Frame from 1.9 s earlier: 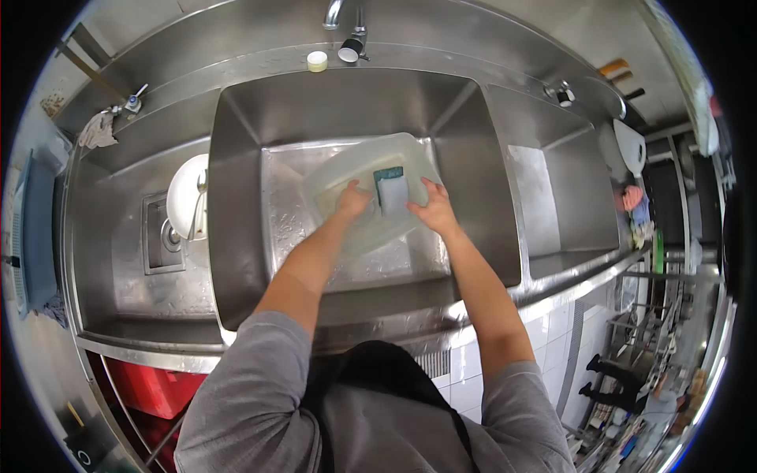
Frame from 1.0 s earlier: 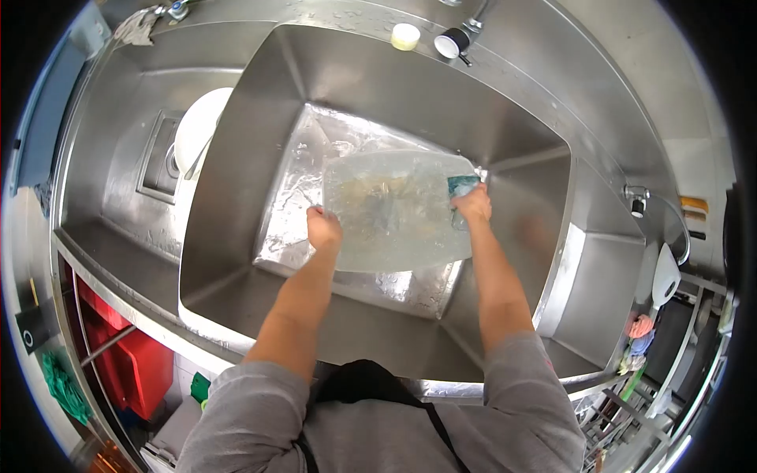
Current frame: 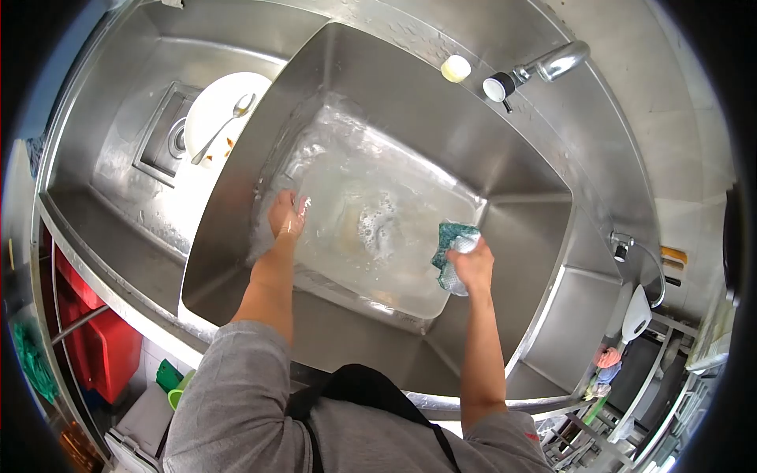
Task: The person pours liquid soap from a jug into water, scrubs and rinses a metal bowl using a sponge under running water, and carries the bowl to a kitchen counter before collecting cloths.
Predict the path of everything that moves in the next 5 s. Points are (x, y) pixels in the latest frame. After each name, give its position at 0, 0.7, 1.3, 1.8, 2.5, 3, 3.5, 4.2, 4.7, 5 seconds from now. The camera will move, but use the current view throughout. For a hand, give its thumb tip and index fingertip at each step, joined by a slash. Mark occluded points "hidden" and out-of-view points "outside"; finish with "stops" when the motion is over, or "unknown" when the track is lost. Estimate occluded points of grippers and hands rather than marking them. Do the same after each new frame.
translucent plastic tub: (384, 231) (387, 262) (386, 261) (378, 254) (268, 149) (144, 121) (155, 125) (111, 132) stops
green and white scouring sponges: (457, 252) (465, 298) (458, 303) (462, 314) (464, 426) (102, 88) (149, 72) (92, 153) (82, 151) (82, 151)
left hand: (304, 200)/(294, 197) (319, 226)/(308, 224) (312, 227)/(306, 227) (299, 240)/(301, 234) (38, 285)/(40, 275) (41, 192)/(46, 189) (68, 187)/(72, 191) (36, 220)/(32, 209) unknown
right hand: (454, 252)/(467, 238) (457, 295)/(467, 282) (453, 302)/(461, 290) (457, 308)/(464, 291) (493, 301)/(489, 223) (107, 90)/(118, 75) (141, 76)/(149, 66) (74, 145)/(79, 124) unknown

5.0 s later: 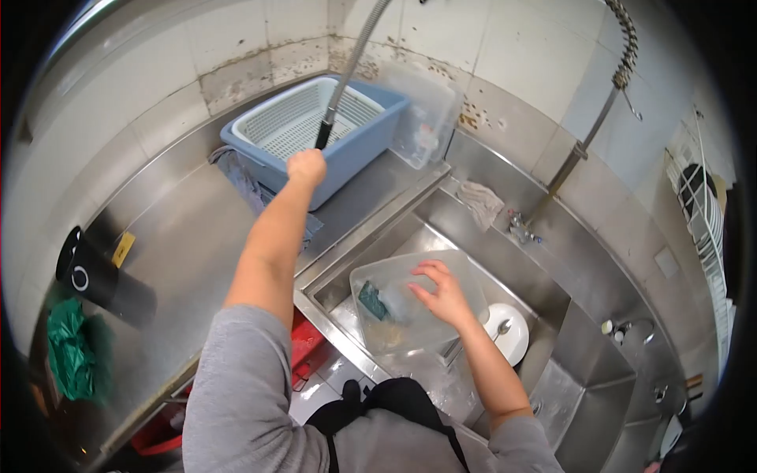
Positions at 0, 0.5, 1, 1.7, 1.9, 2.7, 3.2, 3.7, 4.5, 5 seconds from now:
blue basin with white strainer basket: (313, 132) (312, 127) (314, 123) (303, 121) (300, 117) (294, 116) (289, 115) (296, 121) stops
left hand: (316, 161)/(314, 161) (340, 120)/(304, 88) (340, 122)/(319, 103) (307, 131)/(306, 127) (305, 130)/(303, 124) (294, 127)/(292, 116) (290, 124)/(289, 112) (325, 143)/(329, 124) (454, 363)/(455, 359) (491, 462)/(493, 459)
right hand: (412, 286)/(415, 274) (481, 341)/(486, 334) (512, 365)/(516, 359) (502, 366)/(507, 361) (502, 363)/(507, 358) (491, 363)/(497, 357) (483, 355)/(489, 349) (476, 347)/(482, 340) (483, 458)/(489, 458) outside

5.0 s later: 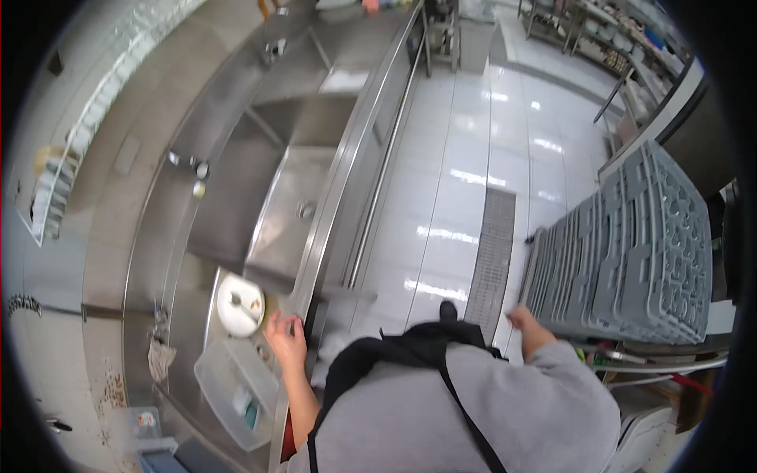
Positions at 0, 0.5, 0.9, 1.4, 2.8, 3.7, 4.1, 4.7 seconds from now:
white soap jug: hidden hidden (333, 354) (333, 354) (342, 337) outside outside (222, 395)
small white jug cap: hidden hidden (322, 356) (322, 356) (328, 325) outside outside (214, 407)
left hand: (298, 321)/(294, 320) (325, 352)/(317, 351) (403, 467)/(401, 469) outside (471, 405)/(469, 407) outside outside (199, 400)/(202, 390)
right hand: (504, 318)/(509, 318) (477, 227)/(480, 231) (404, 268)/(410, 265) (348, 384)/(351, 377) (331, 325)/(329, 323) (318, 472)/(322, 472) outside/(211, 466) (198, 400)/(204, 381)

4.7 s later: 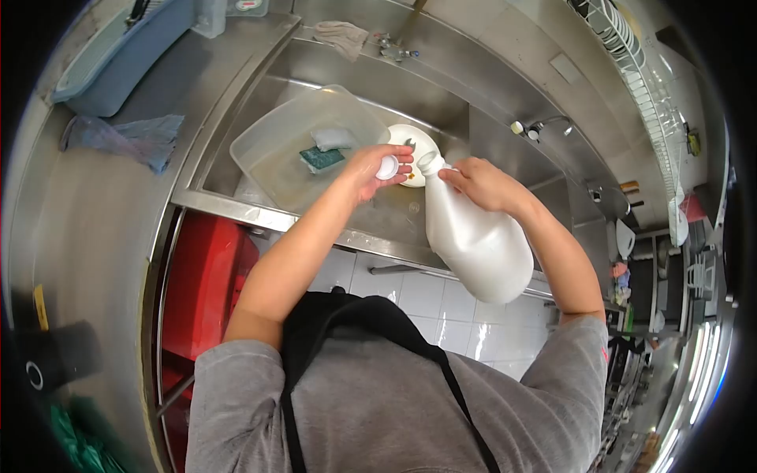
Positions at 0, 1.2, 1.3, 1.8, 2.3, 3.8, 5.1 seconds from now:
white soap jug: (475, 236) (355, 191) (356, 193) (355, 187) (356, 190) (354, 190) (292, 120)
small white jug cap: (387, 167) hidden hidden (255, 132) (251, 130) (252, 130) hidden
left hand: (400, 146)/(410, 152) (284, 152)/(287, 155) (284, 151)/(287, 155) (250, 124)/(268, 127) (243, 123)/(262, 123) (246, 122)/(264, 123) (291, 190)/(301, 138)
right hand: (442, 173)/(462, 189) (310, 164)/(331, 170) (311, 165)/(332, 170) (307, 160)/(332, 165) (310, 165)/(334, 169) (307, 166)/(330, 170) (271, 60)/(297, 79)

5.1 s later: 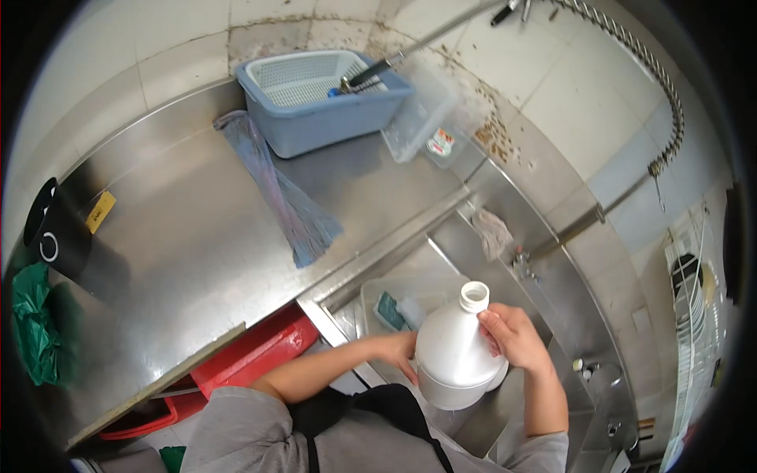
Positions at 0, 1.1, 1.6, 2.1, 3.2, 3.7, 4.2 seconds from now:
white soap jug: (459, 352) (352, 110) (353, 107) (350, 105) (364, 114) (351, 130) (308, 430)
small white jug cap: hidden (342, 155) (345, 145) (350, 139) (348, 154) (294, 189) (163, 401)
left hand: (416, 385)/(443, 348) (326, 130)/(370, 135) (329, 124)/(372, 128) (329, 120)/(375, 119) (335, 129)/(366, 134) (291, 186)/(291, 181) (167, 390)/(163, 339)
right hand: (482, 314)/(486, 336) (327, 71)/(332, 74) (333, 68)/(336, 69) (330, 67)/(329, 65) (347, 67)/(347, 66) (357, 58)/(362, 59) (264, 389)/(251, 350)

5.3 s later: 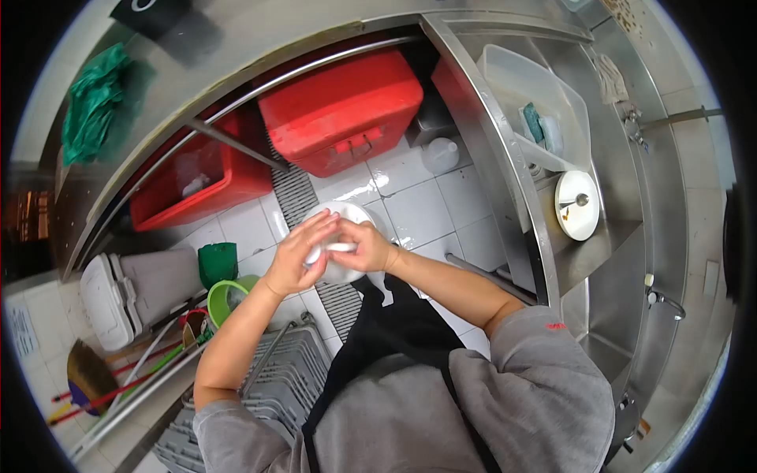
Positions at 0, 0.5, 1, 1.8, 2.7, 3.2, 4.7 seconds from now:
green and white scouring sponges: (541, 128) (541, 128) (541, 128) (541, 128) (541, 128) (541, 128) (538, 145)
white soap jug: (341, 242) (414, 198) (438, 177) hidden hidden hidden hidden
small white jug cap: (312, 252) (428, 193) (453, 177) hidden hidden hidden hidden
metal serving spoon: hidden hidden hidden (582, 199) (627, 196) (562, 30) hidden
left hand: (328, 254)/(325, 214) (306, 267)/(294, 252) (304, 295)/(294, 286) (284, 247)/(276, 241) (530, 85)/(542, 69) (557, 55)/(553, 55) (530, 45)/(535, 43)
right hand: (331, 258)/(325, 229) (416, 188)/(431, 198) (428, 187)/(433, 184) (578, 200)/(578, 210) (618, 206)/(615, 200) (560, 48)/(549, 40) (555, 115)/(569, 116)

